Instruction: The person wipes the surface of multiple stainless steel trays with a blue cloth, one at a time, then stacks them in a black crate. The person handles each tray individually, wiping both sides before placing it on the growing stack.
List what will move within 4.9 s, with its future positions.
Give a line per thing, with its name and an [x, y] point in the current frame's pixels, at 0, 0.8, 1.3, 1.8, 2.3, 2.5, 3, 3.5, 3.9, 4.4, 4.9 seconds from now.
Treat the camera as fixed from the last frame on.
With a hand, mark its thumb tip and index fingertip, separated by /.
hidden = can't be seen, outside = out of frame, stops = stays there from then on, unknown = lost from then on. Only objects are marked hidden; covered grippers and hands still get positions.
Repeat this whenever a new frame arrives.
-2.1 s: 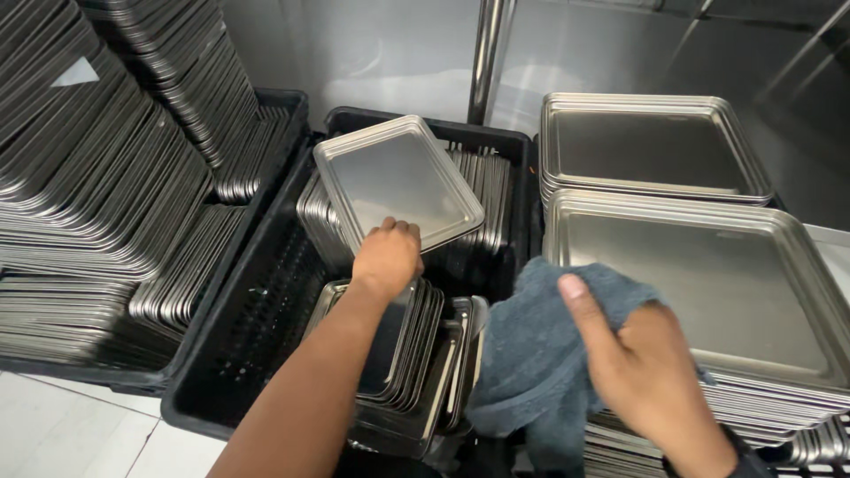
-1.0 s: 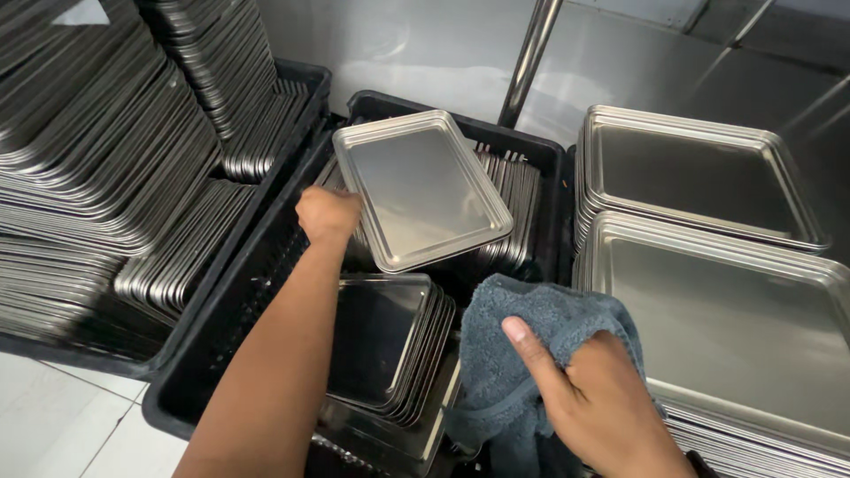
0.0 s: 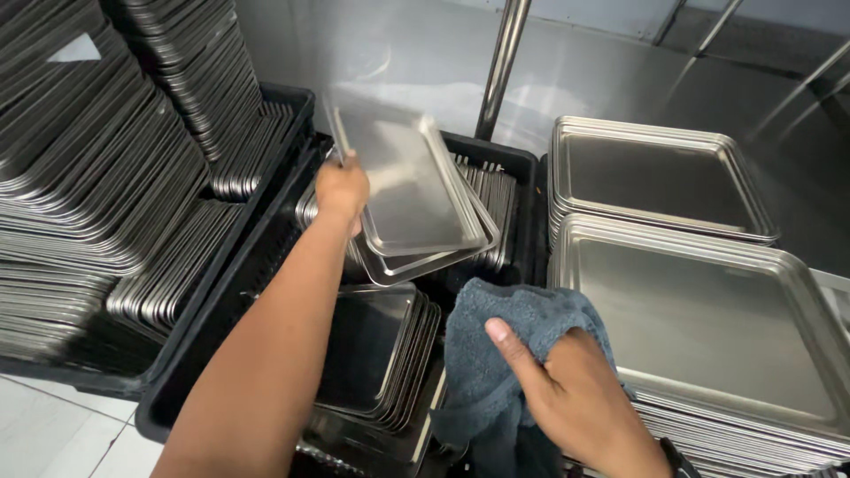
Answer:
blue cloth: [511, 358] [505, 346] [586, 393] [661, 286] [616, 330] [595, 336] [507, 395] [526, 410] [574, 380] [642, 366] [532, 451]
small bunch of steel trays: [402, 179] [415, 160] [394, 361] [329, 225] [512, 355] [548, 366] [545, 344] [571, 362] [574, 347] [543, 331] [435, 312]
left hand: [353, 152]/[352, 166] [302, 124]/[311, 125] [241, 245]/[258, 232] [61, 181]/[194, 162] [371, 210]/[451, 231] [384, 206]/[456, 232] [391, 186]/[448, 217] [417, 201]/[472, 234] [419, 203]/[477, 234] [359, 192]/[436, 216] [313, 201]/[370, 217]
right hand: [500, 330]/[489, 319] [525, 372]/[532, 305] [571, 357]/[545, 328] [687, 316]/[689, 267] [602, 272]/[654, 214] [504, 304]/[580, 220] outside/[457, 374] [448, 410]/[493, 317] [504, 362]/[558, 293] [746, 321]/[731, 281] outside

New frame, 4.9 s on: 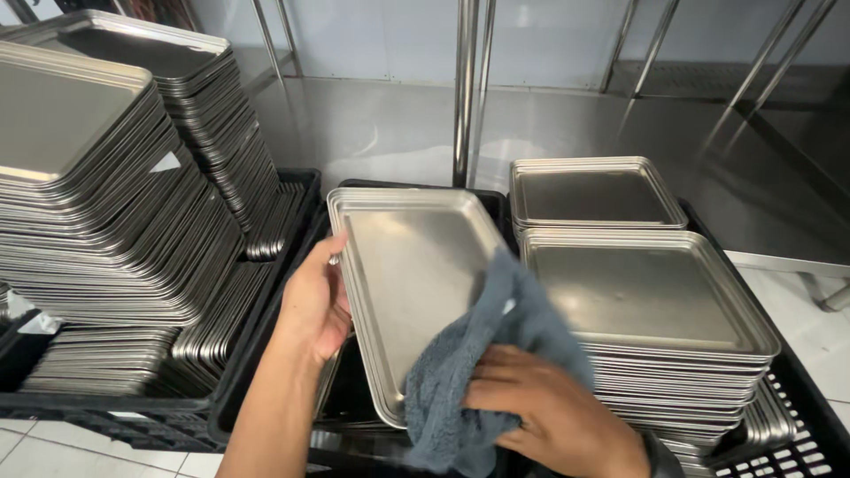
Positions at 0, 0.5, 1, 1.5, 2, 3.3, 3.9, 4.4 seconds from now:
blue cloth: [491, 365] [443, 256] [390, 282] [536, 186] [380, 272] [410, 366] [458, 273] [506, 280]
small bunch of steel trays: [422, 299] [373, 322] [341, 314] [350, 322] [332, 331] [371, 172] [390, 140] [389, 226]
left hand: [332, 231]/[370, 240] [346, 268]/[346, 258] [330, 281]/[324, 259] [330, 250]/[317, 270] [331, 274]/[320, 270] [256, 258]/[278, 230] [318, 259]/[367, 254] [320, 241]/[344, 270]
right hand: [491, 441]/[461, 401] [424, 291]/[449, 203] [429, 259]/[418, 217] [603, 117]/[579, 108] [382, 271]/[398, 229] [440, 317]/[437, 302] [462, 258]/[467, 245] [493, 265]/[492, 251]

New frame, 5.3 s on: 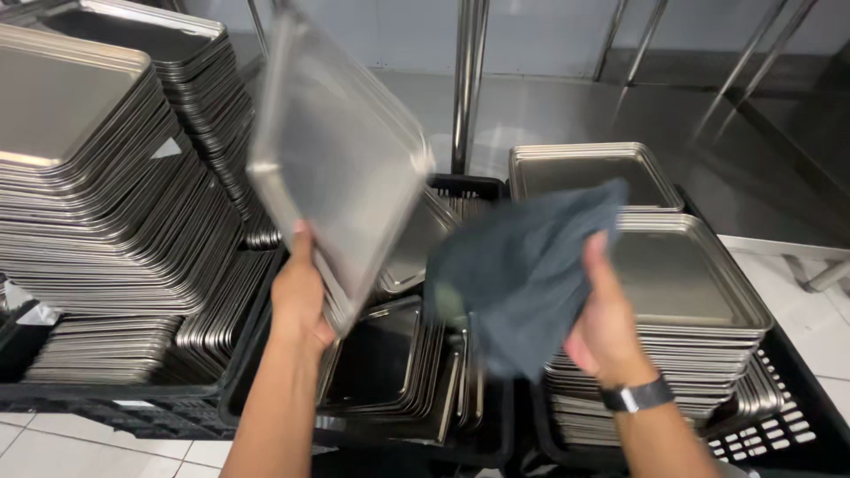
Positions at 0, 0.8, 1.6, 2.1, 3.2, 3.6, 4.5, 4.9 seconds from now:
blue cloth: [525, 272] [598, 269] [588, 240] [531, 247] [522, 246] [531, 280] [435, 363] [569, 241]
small bunch of steel trays: [335, 166] [645, 189] [598, 162] stops
small bunch of steel trays: [412, 239] [412, 239] [406, 162] [402, 261] [364, 221] [410, 229] [394, 141] [389, 158]
left hand: [302, 225]/[335, 233] [482, 271]/[477, 255] [382, 196]/[372, 200] [270, 251]/[329, 246] [223, 251]/[292, 223] [309, 248]/[268, 240] [377, 231]/[374, 225] [312, 241]/[355, 223]
right hand: [591, 240]/[530, 236] [637, 218]/[621, 227] [611, 206]/[592, 201] [566, 185]/[526, 191] [539, 211]/[533, 195] [533, 241]/[522, 237] [449, 332]/[441, 336] [640, 216]/[577, 195]

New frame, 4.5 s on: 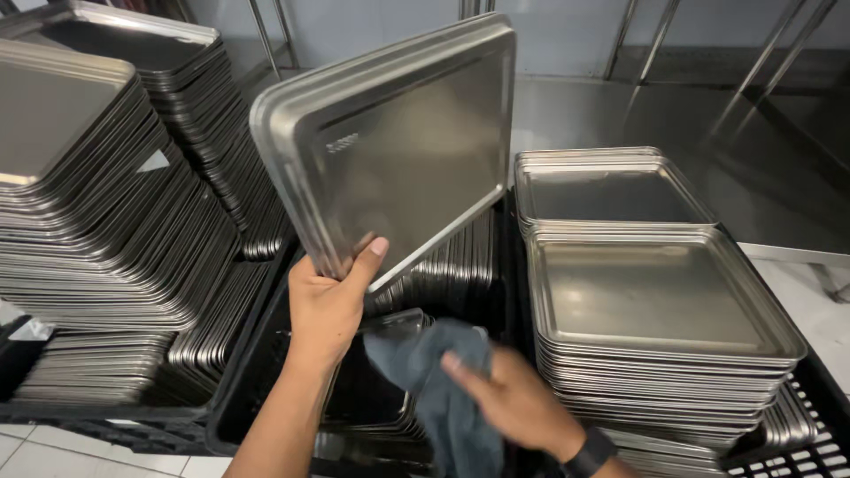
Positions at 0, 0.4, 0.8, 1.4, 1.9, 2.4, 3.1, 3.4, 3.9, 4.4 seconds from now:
blue cloth: [438, 392] [587, 262] [628, 287] [462, 325] [541, 277] [483, 295] [729, 321] [713, 325] [692, 310] [686, 314]
small bunch of steel trays: [392, 153] [387, 171] [490, 180] [449, 319] [476, 294] [473, 273] [573, 204] [603, 190] [626, 178] [613, 178]
left hand: [376, 249]/[373, 242] [305, 260]/[353, 239] [337, 256]/[366, 262] [357, 358]/[397, 289] [399, 395]/[433, 276] [373, 349]/[407, 268] [519, 227]/[481, 185] [618, 214]/[546, 206] [617, 238]/[626, 200] [571, 253]/[582, 217]
right hand: [454, 359]/[445, 360] [670, 237]/[596, 210] [566, 287]/[561, 266] [416, 410]/[405, 342] [479, 261]/[515, 209] [492, 375]/[451, 312] [751, 228]/[759, 219] [706, 245]/[703, 240] [699, 251]/[707, 234] [682, 256]/[711, 226]

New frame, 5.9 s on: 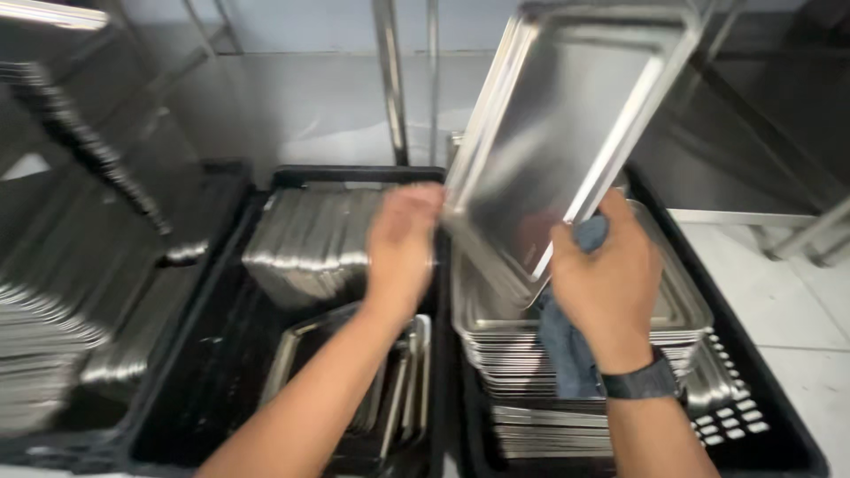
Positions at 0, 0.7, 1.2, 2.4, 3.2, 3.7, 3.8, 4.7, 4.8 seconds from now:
blue cloth: [571, 319] [528, 379] [505, 366] [610, 260] [591, 258] [448, 305] [412, 307] [448, 335] [452, 337]
small bunch of steel trays: [564, 146] [420, 238] [489, 212] [530, 159] stops
small bunch of steel trays: [319, 372] [319, 372] [319, 372] [319, 372] [319, 372] [319, 372] [319, 372] [320, 357] [311, 355]
left hand: [434, 210]/[442, 210] [299, 194]/[292, 166] [330, 219]/[315, 189] [499, 220]/[505, 179] [509, 235]/[512, 196] [342, 174]/[351, 212] [294, 156]/[312, 200] [390, 373]/[367, 310] [365, 361]/[341, 301]
right hand: [550, 230]/[567, 204] [479, 290]/[471, 260] [519, 255]/[516, 247] [531, 282]/[531, 269] [552, 269]/[550, 236] [538, 233]/[499, 231] [493, 282]/[464, 257] [449, 300]/[447, 283] [452, 299]/[449, 281]

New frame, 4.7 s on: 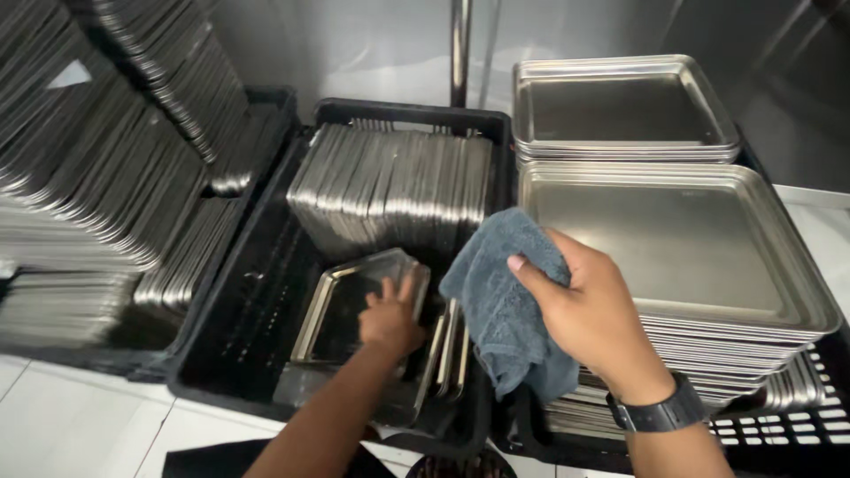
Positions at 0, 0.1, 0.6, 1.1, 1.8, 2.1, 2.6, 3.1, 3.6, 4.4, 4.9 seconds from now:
blue cloth: [507, 303] [512, 306] [503, 310] [530, 304] [510, 299] [510, 302] [504, 300] [489, 192] [427, 257] [447, 186] [333, 145]
small bunch of steel trays: [352, 308] [343, 305] [315, 297] [238, 168] [402, 139] [412, 142] [370, 98] [318, 224] [300, 195] [172, 230] [219, 242]
small bunch of steel trays: [372, 319] [360, 311] [328, 302] [259, 182] [398, 157] [407, 169] [407, 169] [407, 169] [407, 169] [407, 169] hidden
left hand: [422, 331]/[402, 264] [396, 316]/[376, 252] [344, 305]/[306, 278] [268, 188]/[188, 136] [479, 161]/[464, 147] [453, 215]/[454, 206] [248, 3]/[260, 19] [171, 190]/[188, 180] [201, 208]/[269, 201] [112, 243]/[134, 236] [122, 235]/[152, 199]
right hand: [514, 264]/[510, 245] [518, 264]/[512, 242] [510, 267]/[509, 242] [539, 261]/[535, 231] [523, 278]/[521, 254] [517, 276]/[517, 249] [550, 221]/[511, 229] [443, 233]/[467, 178] [448, 263]/[413, 218] [431, 108]/[453, 83] [390, 158]/[391, 85]

